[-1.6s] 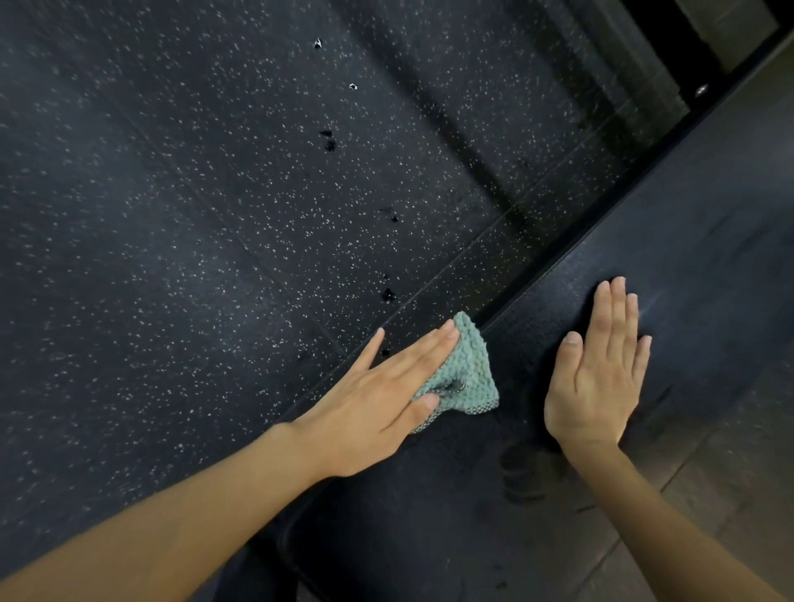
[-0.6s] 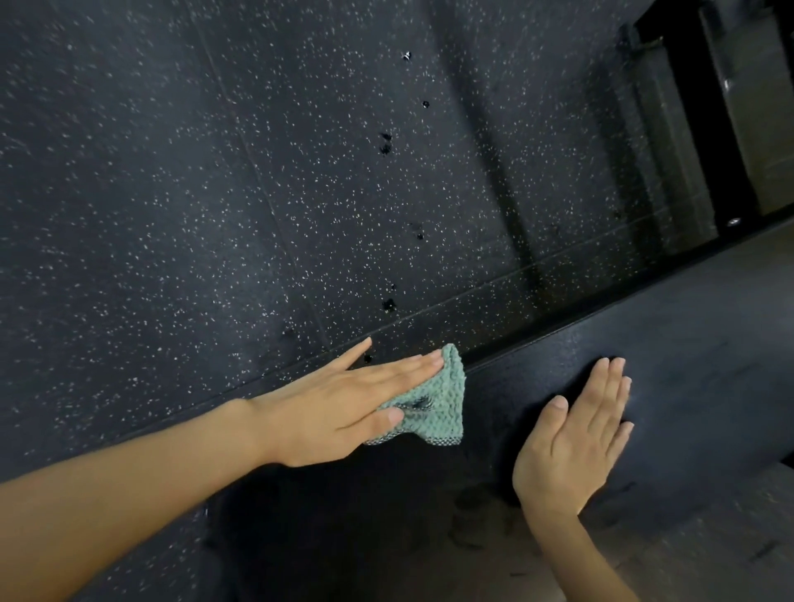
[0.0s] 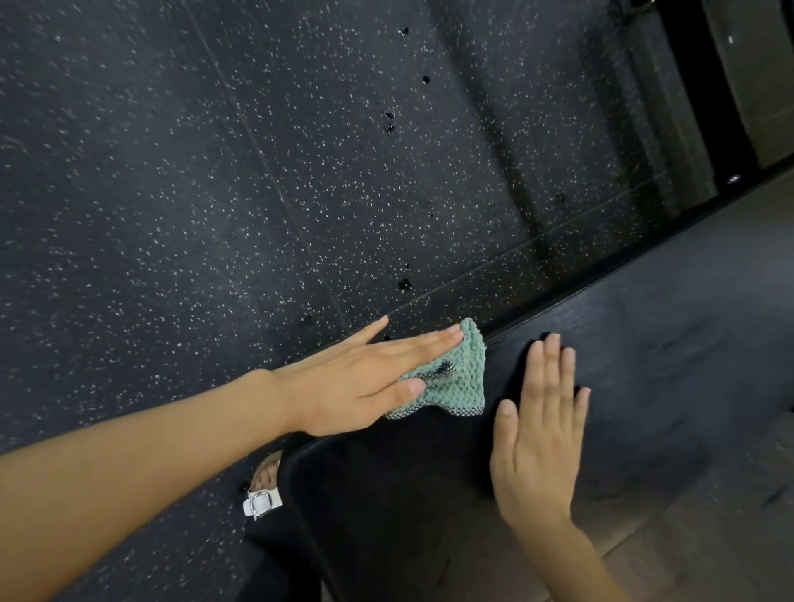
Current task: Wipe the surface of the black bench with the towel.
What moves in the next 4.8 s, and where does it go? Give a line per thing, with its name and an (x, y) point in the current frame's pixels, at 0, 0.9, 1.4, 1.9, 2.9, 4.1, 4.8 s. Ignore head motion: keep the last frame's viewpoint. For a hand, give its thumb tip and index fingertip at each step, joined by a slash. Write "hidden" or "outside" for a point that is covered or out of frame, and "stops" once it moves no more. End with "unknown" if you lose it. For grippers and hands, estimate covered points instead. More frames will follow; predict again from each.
green knitted towel: (448, 374) (419, 389) (354, 430) (376, 412) (319, 452) (311, 546) (297, 506)
left hand: (418, 380)/(458, 333) (395, 392)/(430, 343) (323, 437)/(360, 379) (347, 422)/(377, 362) (353, 484)/(304, 428) (336, 584)/(277, 533) (312, 541)/(252, 488)
right hand: (513, 393)/(541, 341) (459, 432)/(473, 370) (461, 435)/(475, 369) (460, 436)/(476, 371) (414, 470)/(386, 412) stops

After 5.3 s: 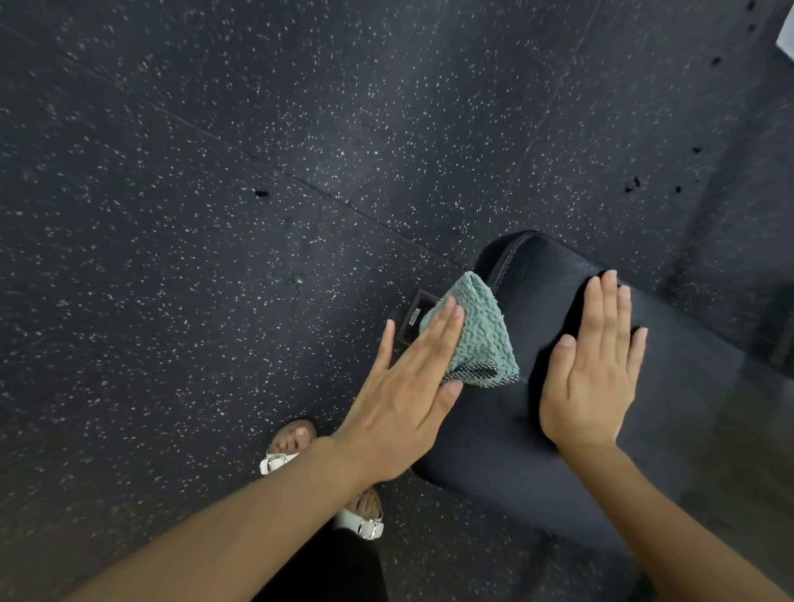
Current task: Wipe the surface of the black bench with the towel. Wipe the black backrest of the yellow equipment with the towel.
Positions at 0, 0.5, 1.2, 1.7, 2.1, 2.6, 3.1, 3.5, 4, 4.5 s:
green knitted towel: (475, 334) (499, 286) (477, 328) (471, 343) (448, 389) (462, 361) (430, 427) (449, 529) hidden hidden
left hand: (459, 374)/(458, 301) (486, 316)/(476, 250) (464, 356)/(456, 288) (458, 382)/(450, 313) (439, 429)/(430, 357) (448, 396)/(439, 331) (409, 466)/(417, 404) (422, 515)/(456, 495) unknown
right hand: (573, 335)/(600, 280) (573, 335)/(600, 279) (572, 335)/(601, 279) (574, 334)/(602, 278) (573, 337)/(602, 279) (576, 339)/(603, 279) (544, 368)/(566, 314) (519, 476)/(505, 425) unknown

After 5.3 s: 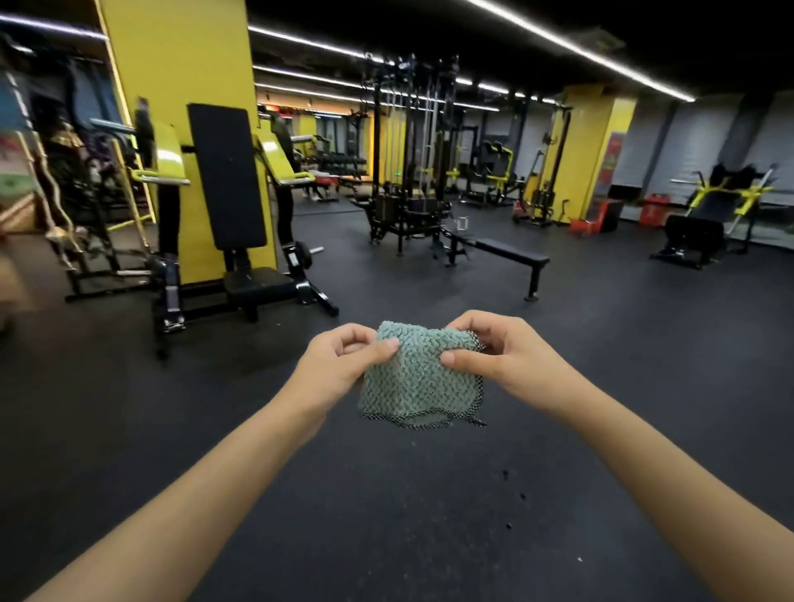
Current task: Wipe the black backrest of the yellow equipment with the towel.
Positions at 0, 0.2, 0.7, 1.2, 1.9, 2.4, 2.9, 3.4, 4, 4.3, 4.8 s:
green knitted towel: (421, 375) (323, 344) (206, 245) (197, 211) (210, 183) (227, 168) (227, 161) (222, 155) (209, 132) (204, 115) (202, 117)
left hand: (406, 349)/(391, 352) (292, 327)/(279, 310) (181, 231)/(183, 226) (178, 198)/(179, 196) (198, 172)/(198, 172) (217, 159)/(216, 158) (218, 154)/(217, 154) (213, 149)/(212, 148) (200, 124)/(200, 123) (194, 107)/(193, 104) (197, 110)/(201, 105)
right hand: (443, 359)/(442, 351) (337, 321)/(338, 315) (224, 229)/(224, 223) (210, 199)/(210, 193) (222, 176)/(221, 172) (235, 162)/(235, 159) (234, 155)/(233, 153) (227, 150)/(227, 148) (215, 127)/(215, 125) (209, 106)/(210, 104) (207, 113)/(201, 104)

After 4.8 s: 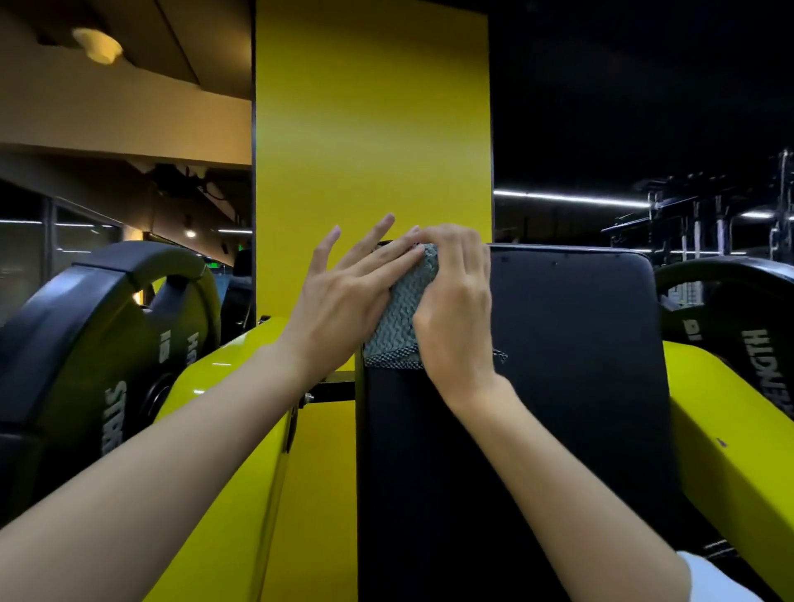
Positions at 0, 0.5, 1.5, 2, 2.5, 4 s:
green knitted towel: (412, 310) (426, 306) (440, 292) (465, 287) (511, 284) (517, 279)
left hand: (391, 277)/(418, 246) (372, 277)/(384, 220) (389, 351)/(393, 231) (388, 374)/(392, 229) (391, 367)/(388, 225) (429, 305)/(450, 250)
right hand: (444, 285)/(422, 238) (373, 298)/(404, 237) (405, 294)/(416, 236) (429, 281)/(446, 231) (487, 287)/(498, 234) (490, 286)/(487, 247)

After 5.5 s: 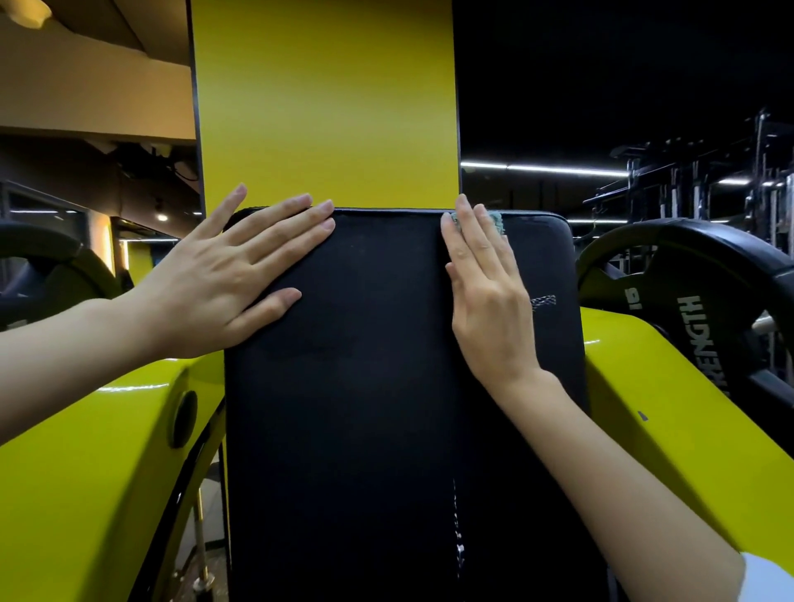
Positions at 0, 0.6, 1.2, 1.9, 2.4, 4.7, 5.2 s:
green knitted towel: (484, 246) (518, 246) (532, 240) (533, 249) (531, 292) hidden hidden
left hand: (301, 281)/(326, 216) (298, 283)/(325, 216) (300, 283)/(325, 216) (297, 282)/(324, 218) (297, 282)/(323, 217) (274, 283)/(326, 234) (278, 283)/(328, 238)
right hand: (457, 261)/(455, 214) (497, 253)/(500, 207) (516, 239)/(528, 190) (526, 249)/(533, 206) (521, 305)/(529, 259) unknown

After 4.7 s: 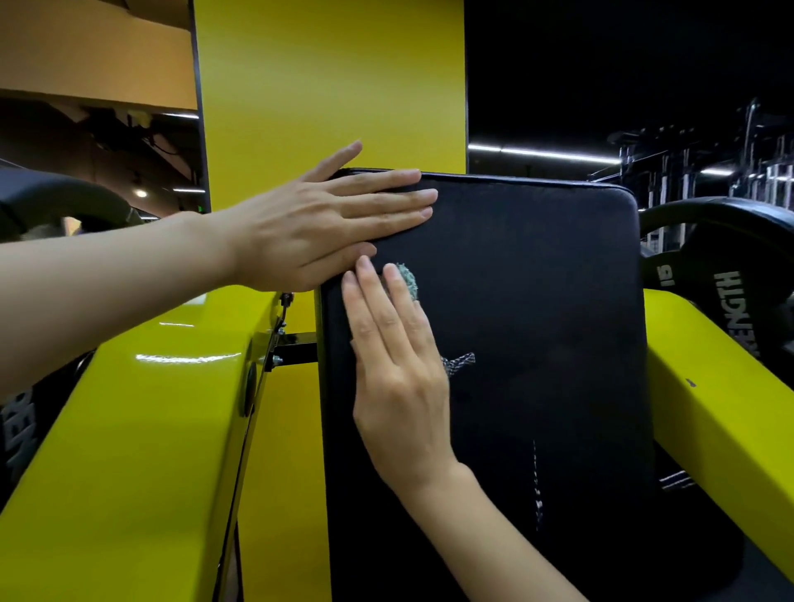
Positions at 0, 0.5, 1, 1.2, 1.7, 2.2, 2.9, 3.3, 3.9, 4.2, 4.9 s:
green knitted towel: hidden hidden (396, 328) (463, 316) (417, 314) (544, 301) (538, 311) (591, 308) (571, 313) (618, 309) (635, 309)
left hand: (375, 246)/(425, 198) (377, 246)/(424, 202) (379, 245)/(423, 205) (384, 249)/(429, 203) (390, 251)/(433, 203) (402, 259)/(442, 205) (445, 272)/(481, 213) (449, 274)/(487, 215) (478, 282)/(523, 227) stops

